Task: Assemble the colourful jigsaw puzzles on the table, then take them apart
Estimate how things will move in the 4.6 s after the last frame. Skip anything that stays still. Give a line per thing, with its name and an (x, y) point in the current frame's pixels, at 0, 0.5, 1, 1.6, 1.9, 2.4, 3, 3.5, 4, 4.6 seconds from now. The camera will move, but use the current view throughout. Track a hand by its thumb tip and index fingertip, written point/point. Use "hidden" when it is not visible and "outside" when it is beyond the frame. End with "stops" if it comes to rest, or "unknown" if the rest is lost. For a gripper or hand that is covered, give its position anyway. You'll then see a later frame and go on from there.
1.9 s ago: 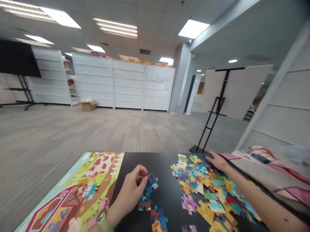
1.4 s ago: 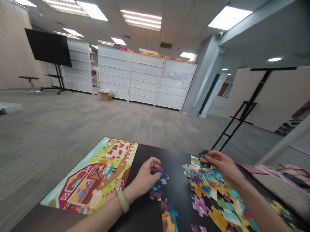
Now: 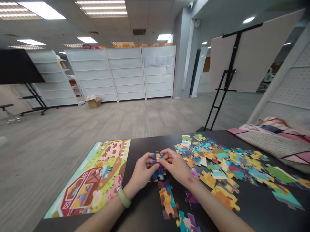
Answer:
blue puzzle piece with pale corner: (158, 166) (164, 169) (176, 190) (173, 194) (171, 186) (168, 180) stops
blue puzzle piece with orange figure: (158, 157) (163, 154) (169, 174) (166, 176) (166, 169) (164, 165) (165, 166) stops
navy puzzle piece with red markings: (151, 176) (151, 176) (151, 176) (151, 176) (151, 176) (151, 176) (151, 176) (151, 176) (143, 169) (147, 159)
orange and brown puzzle section: (168, 200) (168, 200) (162, 197) (157, 193) (158, 194) (159, 195) (160, 196) (159, 194) stops
left hand: (161, 164)/(158, 159) (160, 165)/(159, 156) (162, 197)/(164, 171) (157, 189)/(159, 170) (158, 190)/(160, 171) (158, 190)/(163, 178) (157, 190)/(165, 184) (139, 148)/(136, 136) (141, 174)/(144, 165) (145, 161)/(146, 156)
right hand: (159, 159)/(160, 155) (165, 160)/(165, 152) (172, 178)/(170, 168) (168, 179)/(168, 170) (169, 173)/(168, 164) (167, 169)/(164, 160) (168, 170)/(165, 161) (215, 193)/(209, 189) (215, 196)/(210, 191) (216, 196)/(210, 195)

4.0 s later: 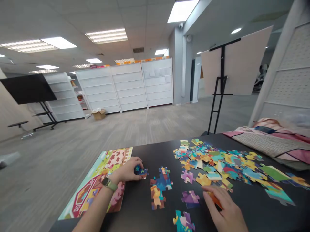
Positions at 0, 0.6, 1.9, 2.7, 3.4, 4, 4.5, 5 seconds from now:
teal-blue puzzle piece: (138, 169) (139, 164) (135, 163) stops
navy puzzle piece with red markings: (144, 173) (148, 165) stops
left hand: (142, 179)/(144, 170) (146, 166)/(147, 162) (155, 192)/(157, 185) (158, 203)/(155, 191) (157, 202)/(157, 194) stops
right hand: (206, 194)/(203, 190) (207, 193)/(203, 194) (159, 209)/(153, 201) (170, 230)/(160, 219) (241, 210)/(234, 202) (237, 206)/(233, 198) (216, 180)/(208, 173) (226, 182)/(215, 174)

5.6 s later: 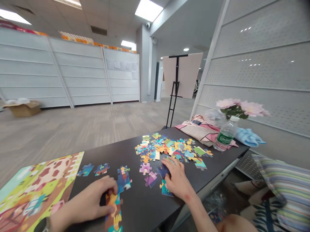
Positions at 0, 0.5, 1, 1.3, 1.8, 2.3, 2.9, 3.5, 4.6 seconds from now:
lime green puzzle piece: hidden (169, 160) (173, 166) (170, 167) (169, 166) (183, 164) (173, 163) hidden hidden
right hand: (171, 175)/(162, 163) (163, 171)/(162, 165) (172, 167)/(170, 165) (169, 169)/(167, 164) (168, 168)/(167, 162) (188, 157)/(185, 155) (176, 162)/(173, 160) (163, 162)/(160, 159) (148, 160)/(144, 149)

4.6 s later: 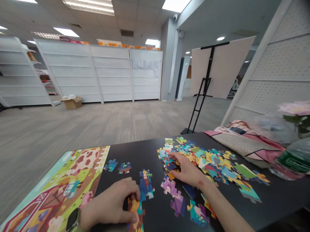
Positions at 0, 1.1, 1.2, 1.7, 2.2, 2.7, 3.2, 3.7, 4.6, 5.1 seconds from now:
pink-lilac puzzle piece: (169, 186) (169, 186) (169, 186) (169, 186) (169, 186) (169, 219) (175, 231) stops
blue and turquoise spotted puzzle piece: (169, 164) (169, 165) (169, 165) (168, 166) (173, 175) (180, 197) (165, 202) (169, 208) stops
left hand: (131, 222)/(136, 204) (131, 222)/(136, 204) (131, 222)/(136, 204) (132, 223)/(136, 204) (158, 211)/(163, 195) outside outside outside (158, 218)/(170, 208) (159, 209)/(167, 202)
right hand: (173, 170)/(168, 155) (177, 170)/(165, 156) (177, 169)/(165, 156) (176, 170)/(164, 161) (181, 177)/(174, 171) (187, 197)/(184, 187) (173, 199)/(166, 193) (197, 197)/(189, 194) (197, 221)/(189, 210) (195, 222)/(184, 206)

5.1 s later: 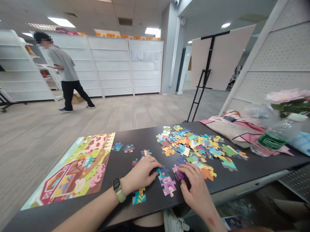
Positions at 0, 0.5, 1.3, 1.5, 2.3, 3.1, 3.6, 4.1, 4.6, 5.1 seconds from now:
blue and turquoise spotted puzzle piece: (163, 173) (164, 174) (164, 169) (161, 169) (159, 175) (159, 183) (157, 186) (156, 186) (156, 186) (155, 184)
left hand: (156, 173)/(163, 169) (157, 172)/(163, 171) (156, 168)/(163, 169) (155, 168)/(159, 167) (151, 171)/(164, 174) (155, 188)/(155, 181) (157, 194)/(159, 183) (153, 169)/(158, 173) (149, 172)/(157, 174) (143, 161)/(150, 161)
right hand: (183, 181)/(176, 171) (175, 195)/(173, 186) (174, 190)/(174, 186) (175, 188)/(176, 187) (174, 189)/(176, 187) (174, 189)/(175, 187) (174, 189)/(174, 185) (177, 187)/(171, 180) (181, 180)/(173, 168) (161, 192)/(154, 185)

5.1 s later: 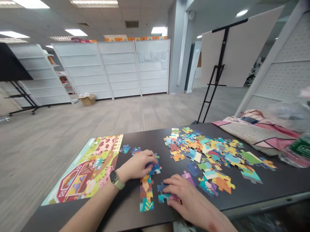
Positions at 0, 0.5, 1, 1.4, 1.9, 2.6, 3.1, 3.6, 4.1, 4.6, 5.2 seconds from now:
blue puzzle piece with pale corner: (155, 169) (150, 181) (149, 184) (150, 182) (149, 183) (150, 183) (145, 172) (145, 172) (145, 172) (145, 172) hidden
blue puzzle piece with orange figure: (155, 158) (149, 167) (145, 167) hidden hidden hidden hidden hidden hidden hidden hidden
orange and brown puzzle section: (146, 186) (132, 201) (128, 196) (128, 195) (131, 194) stops
teal puzzle piece with yellow leaves: (147, 204) (136, 222) (135, 217) hidden hidden hidden (135, 210) (135, 210) (135, 210) (135, 210) hidden
pink-lilac puzzle piece: (173, 198) (172, 192) (160, 166) hidden hidden (163, 167) (160, 158) stops
dark purple puzzle piece: (188, 177) (188, 177) (188, 177) (188, 177) (188, 177) (188, 177) (188, 177) (188, 177) (180, 180) (172, 173) (172, 171)
blue and turquoise spotted puzzle piece: (163, 193) (161, 189) (153, 168) (156, 167) (155, 167) (157, 167) (152, 159) stops
left hand: (151, 167)/(158, 166) (146, 189)/(153, 175) (144, 192)/(152, 175) (143, 191)/(155, 170) (143, 191)/(155, 173) (144, 190)/(155, 174) (140, 180)/(152, 167) (138, 191)/(148, 165) (147, 194)/(154, 163) (142, 202)/(154, 166) (146, 175)/(153, 159)
right hand: (171, 203)/(162, 193) (167, 195)/(164, 192) (159, 172)/(156, 173) (163, 177)/(156, 171) (159, 184)/(155, 169) (161, 190)/(159, 168) (194, 170)/(188, 159) (206, 179)/(196, 171) (188, 192)/(177, 181) (179, 181)/(170, 172) (225, 193)/(220, 182)

